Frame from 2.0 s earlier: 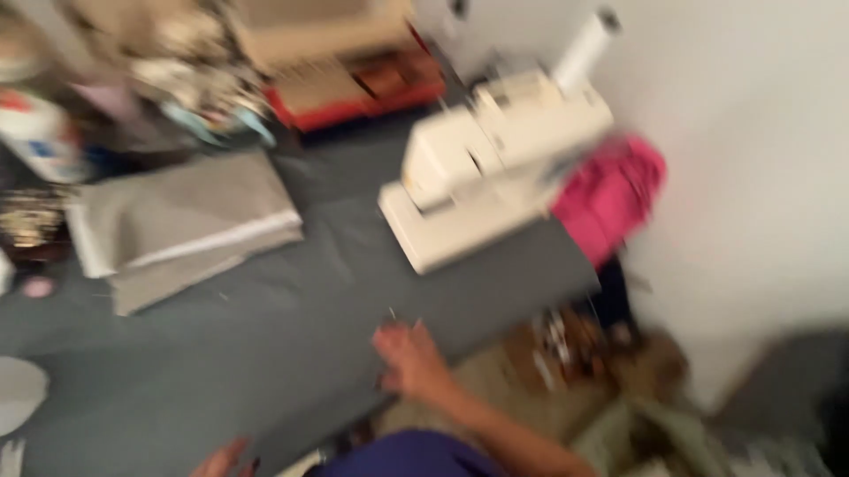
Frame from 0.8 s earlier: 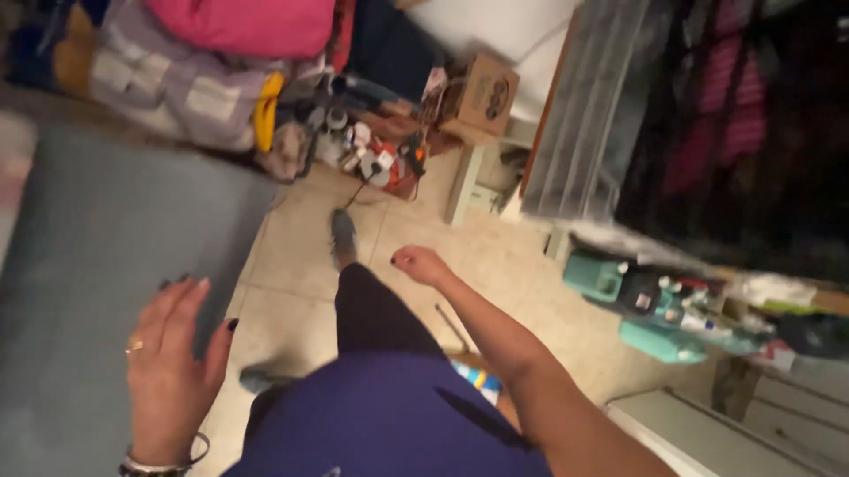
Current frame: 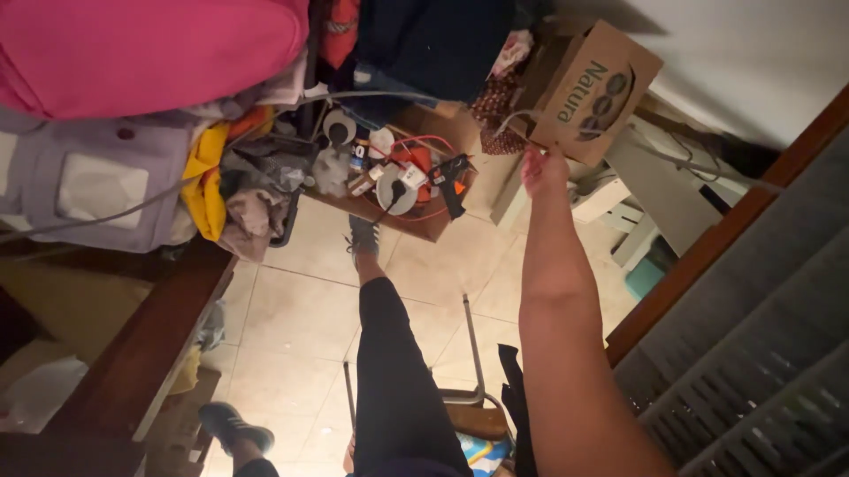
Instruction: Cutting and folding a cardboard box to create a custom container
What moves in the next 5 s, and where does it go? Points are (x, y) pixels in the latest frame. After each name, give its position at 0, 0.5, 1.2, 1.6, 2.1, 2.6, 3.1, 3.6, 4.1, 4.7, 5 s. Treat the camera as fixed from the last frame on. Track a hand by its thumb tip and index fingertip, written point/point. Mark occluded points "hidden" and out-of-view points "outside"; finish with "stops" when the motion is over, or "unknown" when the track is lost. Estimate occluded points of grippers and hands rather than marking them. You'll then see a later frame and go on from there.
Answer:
brown Natura cardboard box: (586, 93) (614, 153) outside (261, 356) (227, 398) (246, 323) (245, 363) (255, 419) (253, 362) (255, 364) (269, 286)
small notched cardboard piece: hidden hidden hidden hidden hidden hidden hidden (268, 255) (268, 255) (268, 255) (251, 273)
right hand: (552, 144)/(543, 149) (553, 149)/(556, 147) (570, 172)/(560, 179) (503, 209)/(514, 215) (357, 221)/(352, 163) (327, 199)/(298, 137) (418, 304)/(388, 158) (434, 240)/(406, 167) (424, 247)/(407, 169) (413, 282)/(395, 257) (304, 286)/(211, 276)

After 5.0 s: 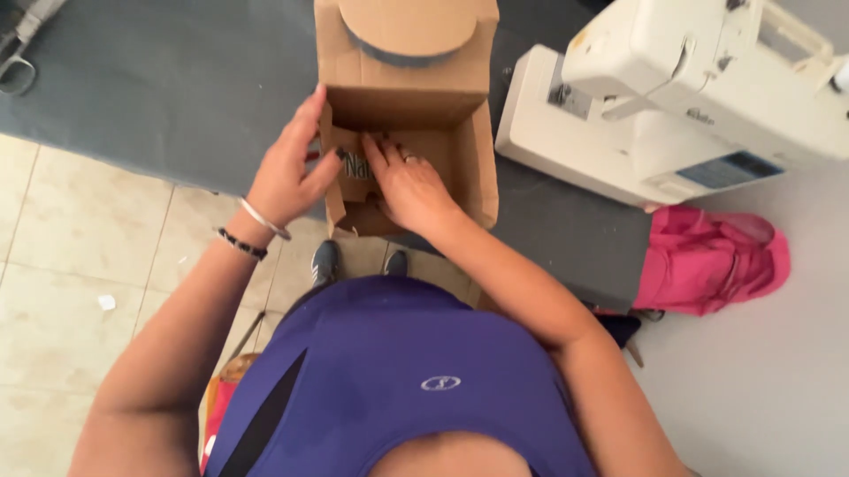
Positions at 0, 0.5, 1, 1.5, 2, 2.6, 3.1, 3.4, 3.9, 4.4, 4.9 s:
brown Natura cardboard box: (409, 152) (400, 152) (397, 147) (401, 151) (396, 150) (408, 149) (418, 123) (415, 119) (416, 116) (414, 121) (410, 161)
small notched cardboard piece: (356, 166) (358, 169) (370, 197) (383, 231) (388, 181) (527, 232) (518, 238) stops
left hand: (333, 156)/(322, 90) (320, 162)/(315, 97) (319, 159)/(315, 95) (321, 158)/(314, 96) (318, 162)/(312, 99) (355, 213)/(349, 218) (344, 121)/(338, 124) (345, 103)/(345, 99) (344, 96)/(344, 85) (348, 112)/(348, 107) (370, 249)/(367, 237)
right hand: (379, 196)/(367, 132) (383, 200)/(355, 149) (412, 179)/(405, 184) (406, 230)/(381, 233) (456, 195)/(424, 177) (548, 229)/(565, 201) (490, 149)/(523, 89) (493, 133)/(516, 88) (493, 130)/(509, 86) (480, 149)/(519, 93) (475, 231)/(499, 204)

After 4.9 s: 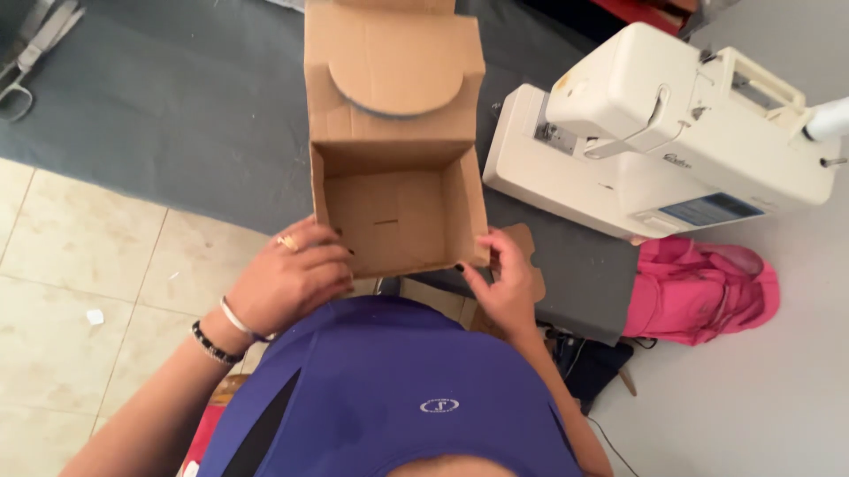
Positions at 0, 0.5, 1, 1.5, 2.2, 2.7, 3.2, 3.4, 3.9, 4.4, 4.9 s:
brown Natura cardboard box: (395, 199) (391, 200) (367, 223) (356, 214) (353, 210) (350, 216) (354, 218) (346, 208) (279, 164) (336, 179) (289, 165)
dark-handled kitchen knife: (24, 20) (24, 20) (24, 20) (24, 20) (83, 8) outside outside outside (421, 191) (504, 230) (512, 222)
left hand: (353, 284)/(350, 273) (318, 156)/(318, 140) (248, 128)/(255, 117) (41, 55)/(48, 56) (48, 56)/(37, 37) (41, 65)/(52, 71) outside outside (416, 219)/(428, 210) (284, 89)/(283, 79) (389, 138)/(355, 127)
right hand: (462, 265)/(486, 239) (474, 226)/(488, 200) (448, 238)/(456, 200) (446, 260)/(465, 223) (426, 266)/(430, 237) (418, 273)/(423, 242) (416, 279)/(428, 237) (411, 278)/(421, 235) (418, 259)/(411, 240) (501, 274)/(486, 254) (502, 277)/(501, 236)

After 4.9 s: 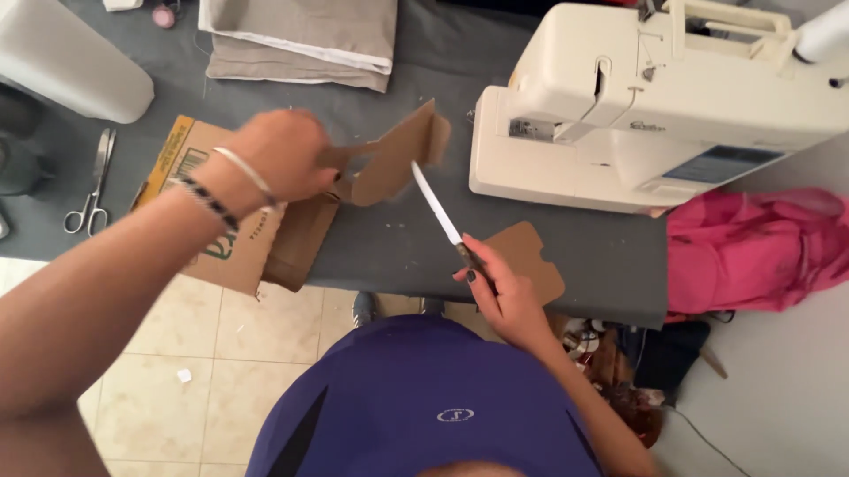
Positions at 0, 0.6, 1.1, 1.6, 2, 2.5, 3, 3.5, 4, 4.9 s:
dark-handled kitchen knife: (448, 225) (373, 210) (260, 174) (212, 156) (222, 157) (211, 118) (272, 163) hidden hidden (297, 196)
left hand: (335, 172)/(305, 170) (311, 176)/(260, 142) (322, 187)/(280, 155) (320, 185)/(284, 161) (318, 179)/(281, 160) (313, 182)/(283, 157) (316, 159)/(295, 139) (347, 149)/(330, 148) (343, 149)/(326, 156) (340, 143)/(333, 147)
right hand: (473, 278)/(466, 238) (436, 253)/(420, 223) (370, 226)/(338, 190) (344, 215)/(309, 179) (355, 226)/(315, 186) (323, 184)/(304, 149) (336, 204)/(331, 182) (367, 213)/(332, 172) (342, 198)/(339, 203) (355, 232)/(342, 212)

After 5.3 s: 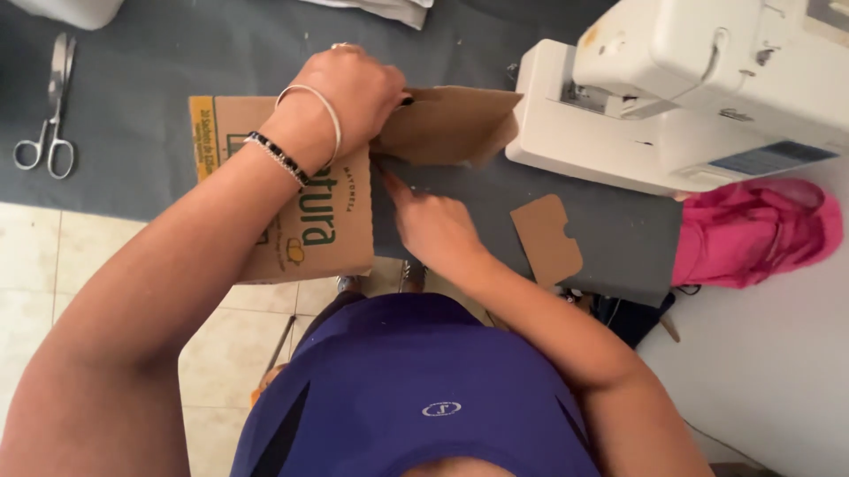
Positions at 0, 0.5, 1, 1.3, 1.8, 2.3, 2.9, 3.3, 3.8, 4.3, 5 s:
brown Natura cardboard box: (289, 192) (288, 194) (284, 195) (286, 195) (289, 197) (284, 195) (277, 197) (275, 196) (276, 190) (262, 192) (257, 198)
dark-handled kitchen knife: (379, 166) (389, 179) (399, 165) (384, 149) (377, 150) (372, 150) (369, 140) (370, 144) (380, 184) (464, 209) (464, 209)
cardboard lid with rounded flap: hidden hidden hidden hidden hidden hidden hidden hidden (441, 90) (446, 64) outside
left hand: (396, 95)/(376, 98) (400, 88)/(371, 97) (379, 57)/(391, 53) (373, 63)/(373, 69) (375, 68)/(380, 71) (371, 65)/(378, 68) (369, 73)/(380, 54) (368, 67)/(384, 51) (369, 52)/(387, 47) (348, 13)/(370, 8) (121, 2)/outside
right hand: (412, 213)/(384, 167) (413, 231)/(403, 190) (430, 224)/(413, 187) (406, 209)/(391, 166) (380, 193)/(373, 153) (393, 205)/(379, 160) (383, 193)/(372, 147) (383, 208)/(377, 166) (401, 258)/(388, 210) (383, 276)/(383, 225) (330, 268)/(306, 267)

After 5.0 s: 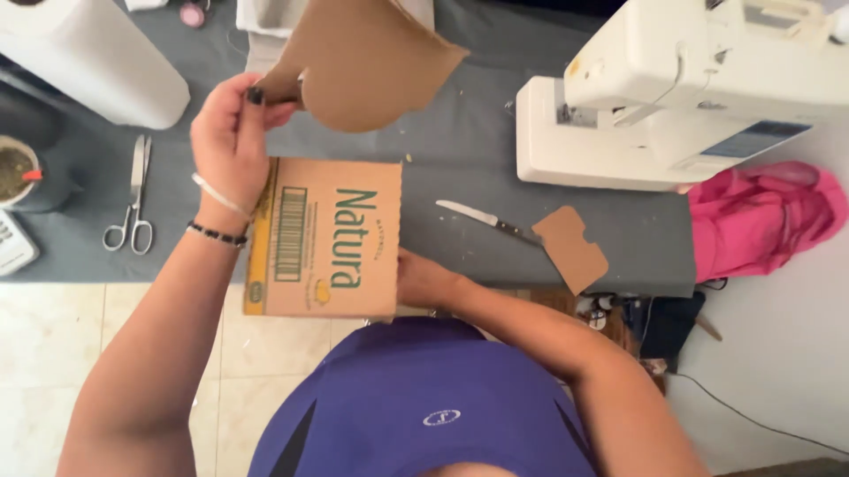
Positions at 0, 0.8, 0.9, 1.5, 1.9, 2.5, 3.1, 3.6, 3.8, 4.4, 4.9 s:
brown Natura cardboard box: (325, 238) (408, 186) (408, 186) (408, 186) (408, 186) (408, 186) (408, 154) (414, 154) (415, 156) (403, 137) (414, 149)
cardboard lid with rounded flap: (365, 64) (356, 178) (370, 184) (408, 220) (409, 214) (378, 254) (408, 217) (416, 223) (415, 226) (410, 170) (419, 202)
left hand: (252, 91)/(269, 81) (251, 233)/(262, 221) (275, 240)/(283, 224) (346, 250)/(324, 222) (339, 237)/(334, 199) (336, 270)/(328, 211) (351, 223)/(343, 211) (334, 225)/(334, 226) (330, 231)/(328, 233) (338, 194)/(342, 190) (357, 210)/(360, 212)
right hand: (395, 288)/(375, 289) (443, 255)/(476, 160) (450, 224)/(502, 147) (472, 214)/(469, 200) (485, 220)/(466, 184) (426, 275)/(403, 239) (472, 229)/(439, 200) (486, 230)/(472, 220) (486, 227)/(469, 226) (470, 170)/(459, 131) (472, 190)/(447, 172)

